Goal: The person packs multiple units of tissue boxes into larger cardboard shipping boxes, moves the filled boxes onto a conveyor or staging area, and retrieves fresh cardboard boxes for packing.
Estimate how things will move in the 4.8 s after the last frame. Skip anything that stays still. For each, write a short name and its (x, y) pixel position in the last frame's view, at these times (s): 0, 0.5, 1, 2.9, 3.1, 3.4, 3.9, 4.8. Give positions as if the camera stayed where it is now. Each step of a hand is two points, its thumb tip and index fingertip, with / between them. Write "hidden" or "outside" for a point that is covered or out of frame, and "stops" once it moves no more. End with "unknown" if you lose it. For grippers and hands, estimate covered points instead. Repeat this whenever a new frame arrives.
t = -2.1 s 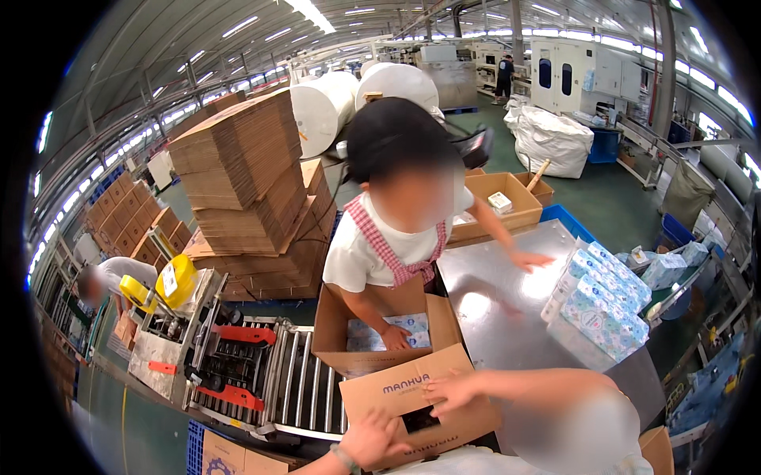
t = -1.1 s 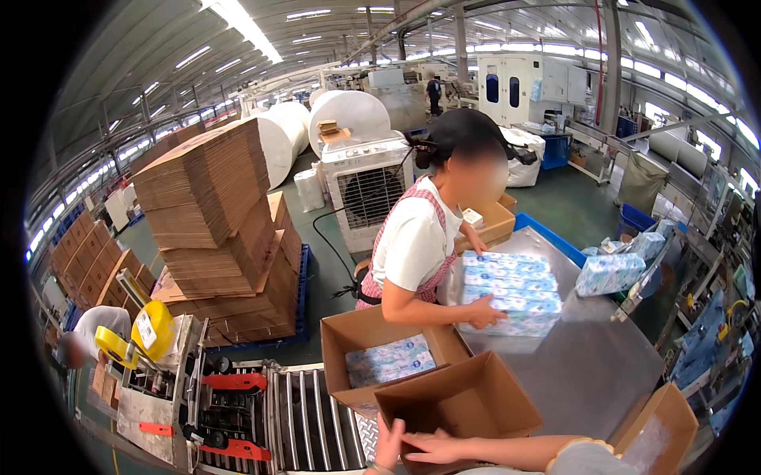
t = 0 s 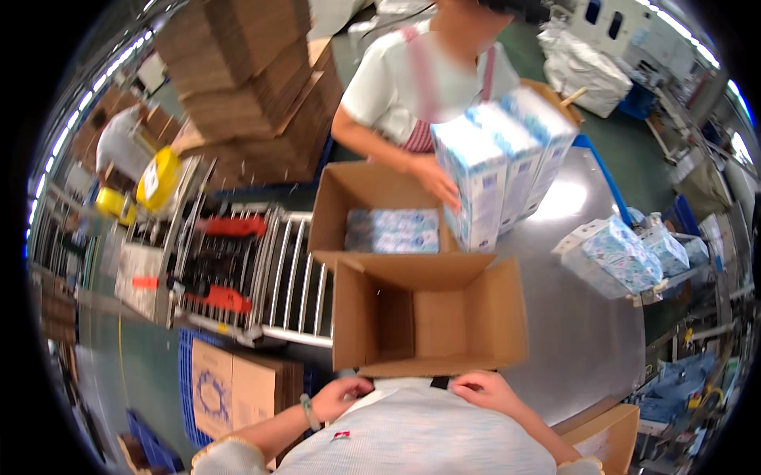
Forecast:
black waist pouch with strap: hidden hidden hidden hidden (578, 473) (584, 456) (598, 456) (598, 456)
blue floral tissue pack: (618, 256) (618, 256) (618, 256) (618, 256) (618, 256) (618, 256) (611, 269) (558, 275)
blue floral tissue pack: hidden (633, 239) (633, 239) (633, 239) (633, 239) (633, 239) (633, 239) (610, 232)
left hand: (366, 403)/(372, 391) (371, 423)/(374, 411) (364, 418)/(361, 407) (421, 419)/(425, 411) (424, 403)/(428, 394) (418, 382)/(421, 374) (513, 315)/(518, 311) (552, 276)/(571, 232)
right hand: (455, 391)/(454, 388) (404, 411)/(401, 401) (378, 420)/(377, 409) unknown

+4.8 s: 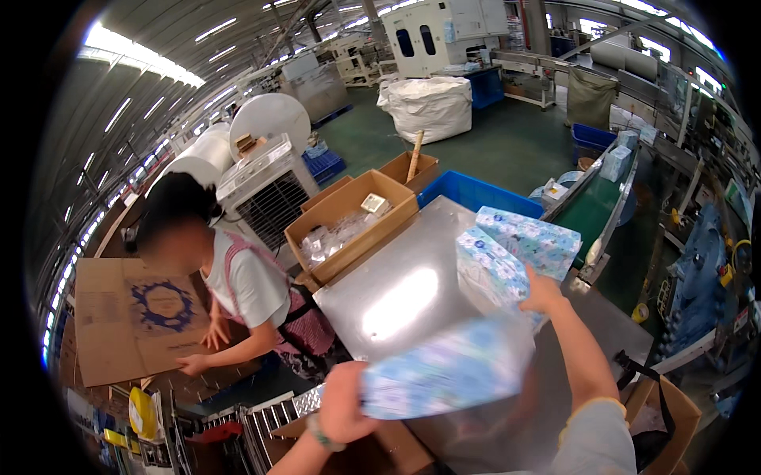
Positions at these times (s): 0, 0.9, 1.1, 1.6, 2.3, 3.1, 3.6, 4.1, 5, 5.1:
blue floral tissue pack: (442, 370) (424, 470) outside hidden hidden hidden hidden outside stops
blue floral tissue pack: (493, 271) (337, 456) (378, 456) (401, 459) (401, 459) (401, 459) hidden hidden hidden hidden
blue floral tissue pack: (530, 241) (530, 241) (530, 241) (530, 241) (466, 386) (335, 450) hidden hidden hidden hidden
blue floral tissue pack: hidden (544, 238) (544, 238) (544, 238) (544, 238) (498, 410) outside (359, 441) (389, 452) (389, 452)
left hand: (388, 409)/(374, 366) outside/(392, 467) outside (369, 459)/(368, 452) (447, 401)/(458, 371) outside/(314, 463) outside/(406, 473) outside/(375, 460) (422, 424)/(426, 422) (454, 389)/(458, 383)
right hand: (521, 310)/(529, 265) (358, 463)/(312, 453) (373, 469)/(338, 460) (437, 313)/(444, 297) (481, 383)/(473, 342) (504, 402)/(503, 360) outside (368, 463)/(364, 458) outside outside

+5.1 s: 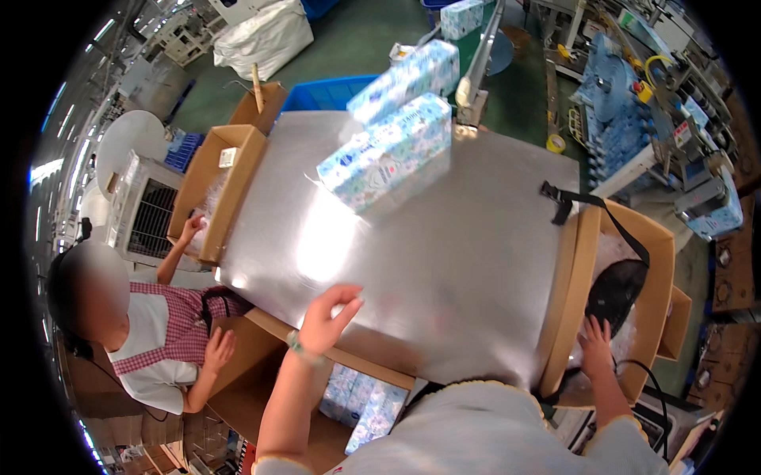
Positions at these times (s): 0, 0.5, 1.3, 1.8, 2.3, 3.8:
blue floral tissue pack: (386, 152) (398, 149) (344, 259) (209, 375) (261, 428) (366, 409)
blue floral tissue pack: (404, 83) (404, 83) (404, 83) (404, 83) (404, 83) (356, 259)
small clear plastic packet: hidden hidden (613, 329) (607, 315) (362, 385) hidden
left hand: (357, 303)/(359, 293) (367, 190)/(347, 145) (338, 300)/(303, 257) (228, 428)/(198, 397) (292, 471)/(245, 449) (382, 399)/(341, 388)
right hand: (583, 351)/(582, 338) (575, 330)/(594, 310) (613, 319)/(606, 333) (605, 321)/(605, 309) (366, 383)/(356, 369) (473, 241)/(451, 175)

